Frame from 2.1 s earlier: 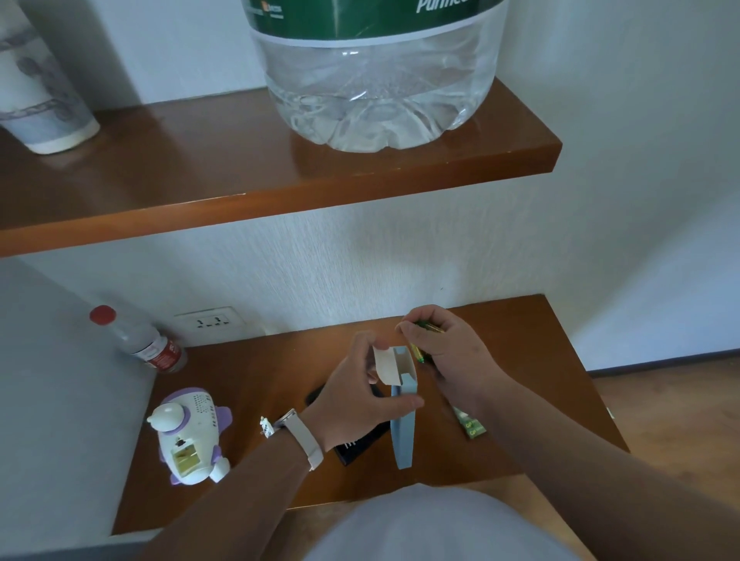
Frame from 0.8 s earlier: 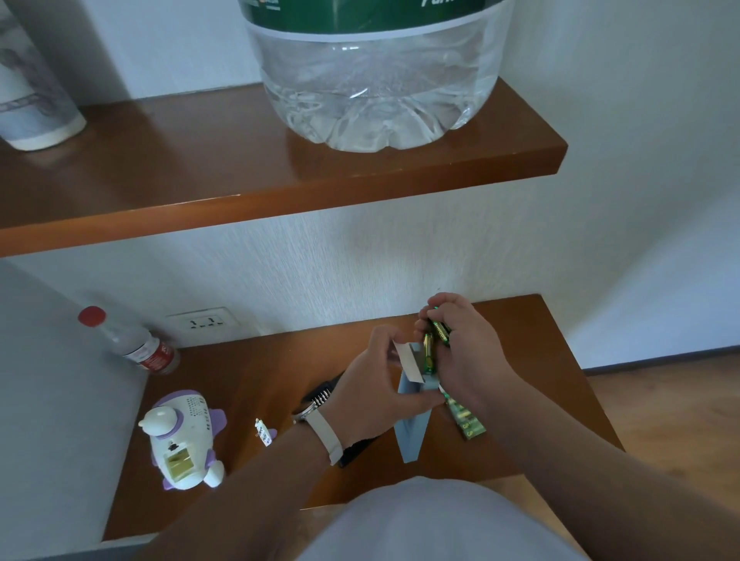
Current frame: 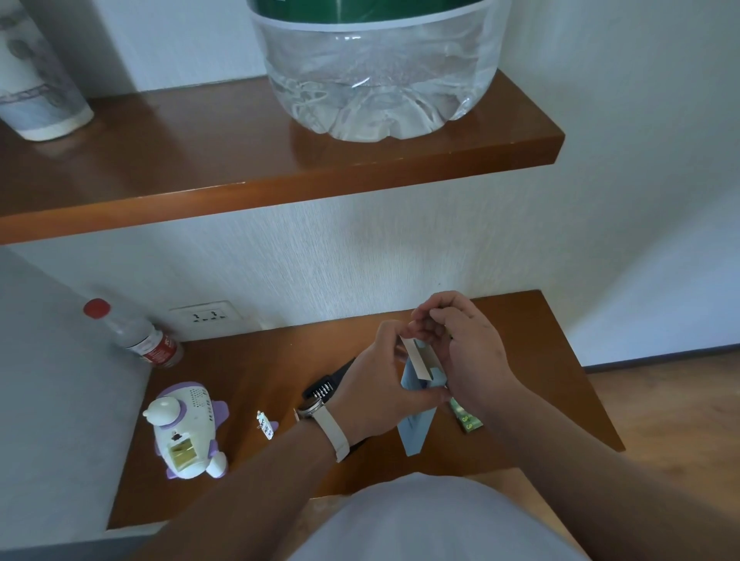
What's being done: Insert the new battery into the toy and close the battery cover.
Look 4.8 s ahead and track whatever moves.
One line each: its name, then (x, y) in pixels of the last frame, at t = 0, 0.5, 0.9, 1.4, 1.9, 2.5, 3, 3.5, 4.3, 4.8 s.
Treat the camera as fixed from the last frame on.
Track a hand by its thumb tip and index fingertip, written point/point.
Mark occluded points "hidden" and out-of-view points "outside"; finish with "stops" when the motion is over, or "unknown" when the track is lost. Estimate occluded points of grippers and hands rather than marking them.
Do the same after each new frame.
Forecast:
light blue cardboard box: (420, 397) (422, 398) (414, 392) (437, 379) (490, 356) (546, 355) (479, 379) (332, 385) (384, 413) (415, 398)
left hand: (453, 391)/(419, 333) (453, 398)/(420, 332) (442, 385)/(408, 323) (432, 360)/(396, 290) (431, 325)/(444, 317) (488, 343)/(484, 342) (410, 344)/(416, 334) (323, 383)/(315, 372) (387, 429)/(379, 404) (417, 424)/(410, 401)
right hand: (433, 319)/(420, 313) (431, 320)/(417, 314) (433, 330)/(418, 321) (414, 379)/(411, 330) (456, 393)/(461, 327) (502, 392)/(501, 328) (458, 367)/(453, 353) (351, 386)/(355, 384) (407, 423)/(407, 407) (432, 415)/(428, 409)

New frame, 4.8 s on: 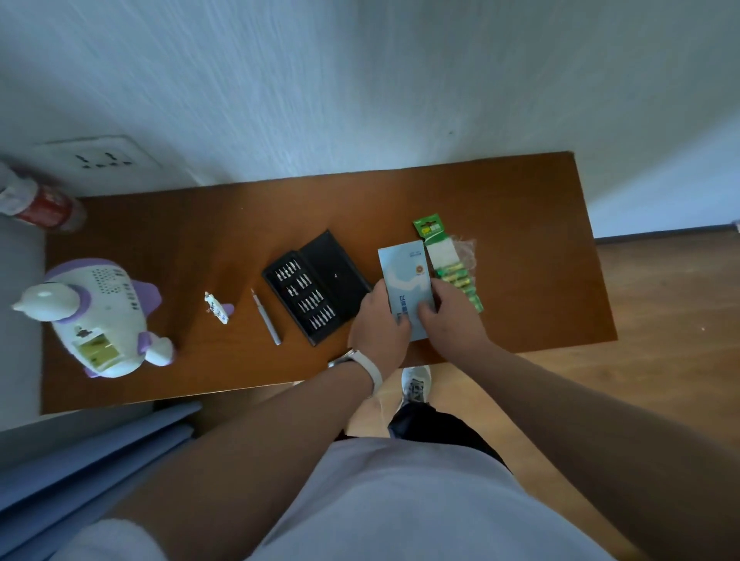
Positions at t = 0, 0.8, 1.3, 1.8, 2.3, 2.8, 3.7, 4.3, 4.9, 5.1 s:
pair of green-gold batteries: (453, 273) (453, 273) (453, 273) (460, 271) (487, 267) (488, 273) (499, 276) (267, 322) (98, 362) (79, 370)
left hand: (403, 312)/(396, 285) (426, 292)/(414, 274) (475, 292)/(441, 281) (476, 288)/(442, 278) (477, 289)/(444, 273) (474, 286)/(446, 271) (498, 275)/(498, 259) (257, 321)/(253, 306) (99, 376)/(65, 351) (93, 376)/(38, 365)
right hand: (422, 302)/(417, 294) (482, 275)/(481, 276) (476, 267)/(469, 271) (463, 267)/(453, 261) (489, 273)/(483, 256) (489, 275)/(491, 269) (492, 287)/(492, 287) (260, 335)/(260, 338) (104, 381)/(127, 387) (95, 377)/(79, 395)

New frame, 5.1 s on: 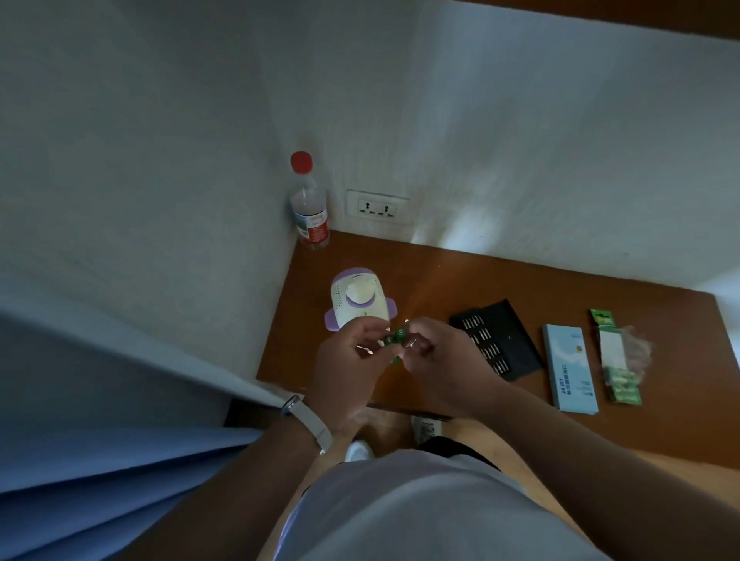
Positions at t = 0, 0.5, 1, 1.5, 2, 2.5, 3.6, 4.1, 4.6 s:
pair of green-gold batteries: (395, 339) (378, 327) (372, 323) stops
left hand: (401, 347)/(393, 325) (370, 328)/(368, 315) (370, 329)/(367, 317) (369, 331)/(365, 318) (372, 332)/(367, 319) (374, 336)/(366, 326) (364, 330)/(351, 324) (360, 327)/(344, 321) (364, 328)/(341, 310)
right hand: (396, 349)/(403, 356) (383, 338)/(384, 331) (376, 334)/(376, 324) (375, 329)/(368, 331) (375, 319)/(373, 328) (376, 327)/(369, 329) (381, 351)/(382, 337) (380, 350)/(383, 340) (371, 347)/(382, 309)

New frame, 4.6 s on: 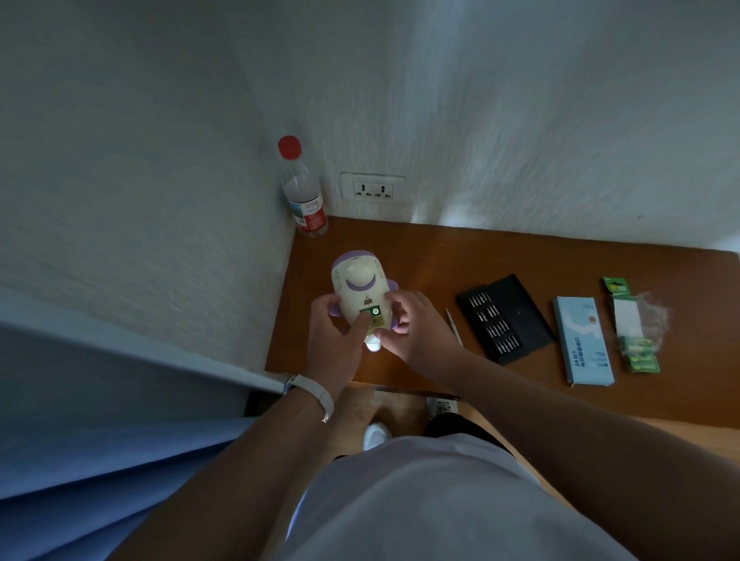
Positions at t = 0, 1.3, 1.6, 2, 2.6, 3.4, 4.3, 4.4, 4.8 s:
white and purple toy: (363, 296) (378, 297) stops
left hand: (366, 313)/(342, 297) (410, 324)/(410, 307) (510, 341)/(506, 317) (613, 370)/(608, 338) (646, 370)/(636, 351) (643, 362)/(633, 350) (636, 372)/(632, 347) (636, 371)/(635, 346) (642, 371)/(636, 351)
right hand: (375, 332)/(384, 293) (441, 328)/(439, 304) (547, 336)/(533, 316) (672, 367)/(658, 348) (693, 359)/(675, 345) (651, 350)/(659, 346) (643, 343)/(647, 339) (642, 342)/(649, 339) (648, 342)/(643, 335)

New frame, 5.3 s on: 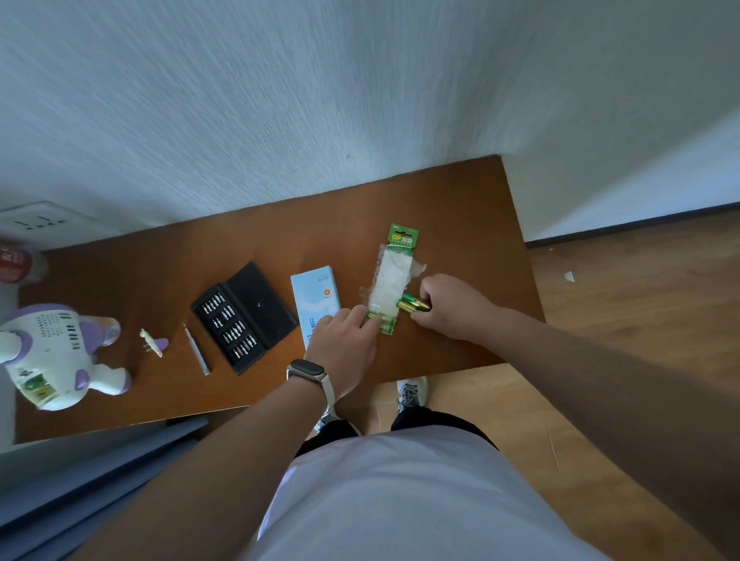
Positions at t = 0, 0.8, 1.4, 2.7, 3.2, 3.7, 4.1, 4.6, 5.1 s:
pair of green-gold batteries: (414, 304) (407, 316) (264, 339) (5, 436) (10, 428) (11, 401) outside (16, 393) (39, 392)
left hand: (371, 341)/(373, 324) (396, 321)/(390, 297) (257, 343)/(250, 330) (5, 442)/outside outside outside outside (8, 407)/outside (28, 403)/(27, 386)
right hand: (411, 311)/(425, 303) (404, 326)/(415, 333) (262, 352)/(267, 366) (13, 444)/outside (29, 435)/(11, 445) (7, 416)/outside outside (24, 404)/(21, 400) (34, 403)/(29, 391)

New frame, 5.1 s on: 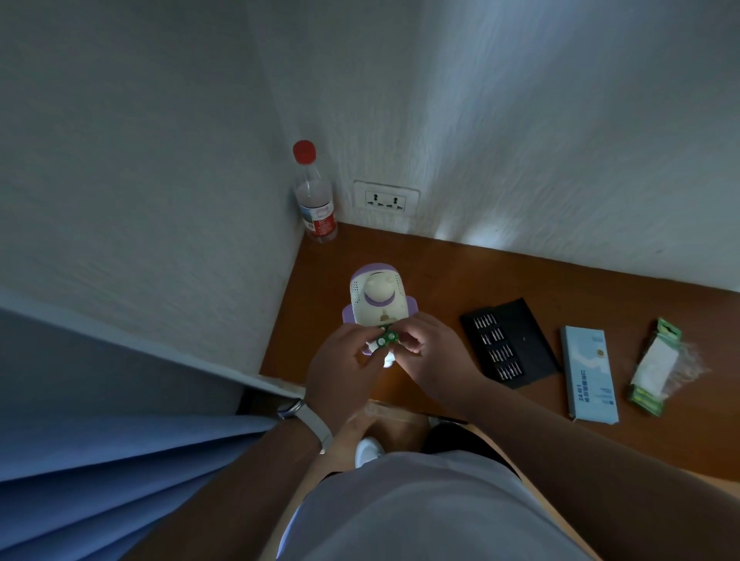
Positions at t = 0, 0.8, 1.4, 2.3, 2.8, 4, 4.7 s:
pair of green-gold batteries: (387, 329) (387, 329) (387, 329) (388, 329) (392, 341) (362, 352) (393, 328)
pair of green-gold batteries: (385, 339) (389, 340) (389, 339) (389, 341) (394, 354) (368, 362) (398, 340)
white and purple toy: (379, 305) (382, 310) (380, 309) (381, 309) (379, 323) (345, 335) (378, 310)
small white battery cover: (418, 330) (418, 330) (418, 330) (418, 330) (418, 330) (411, 327) (423, 314)
left hand: (386, 345)/(381, 330) (378, 333)/(359, 314) (386, 332)/(361, 294) (382, 329)/(359, 294) (382, 322)/(372, 307) (347, 338)/(326, 319) (376, 311)/(358, 287)
right hand: (389, 347)/(385, 335) (397, 340)/(401, 324) (392, 330)/(398, 311) (391, 336)/(399, 312) (401, 346)/(406, 319) (410, 338)/(421, 338) (421, 325)/(411, 295)

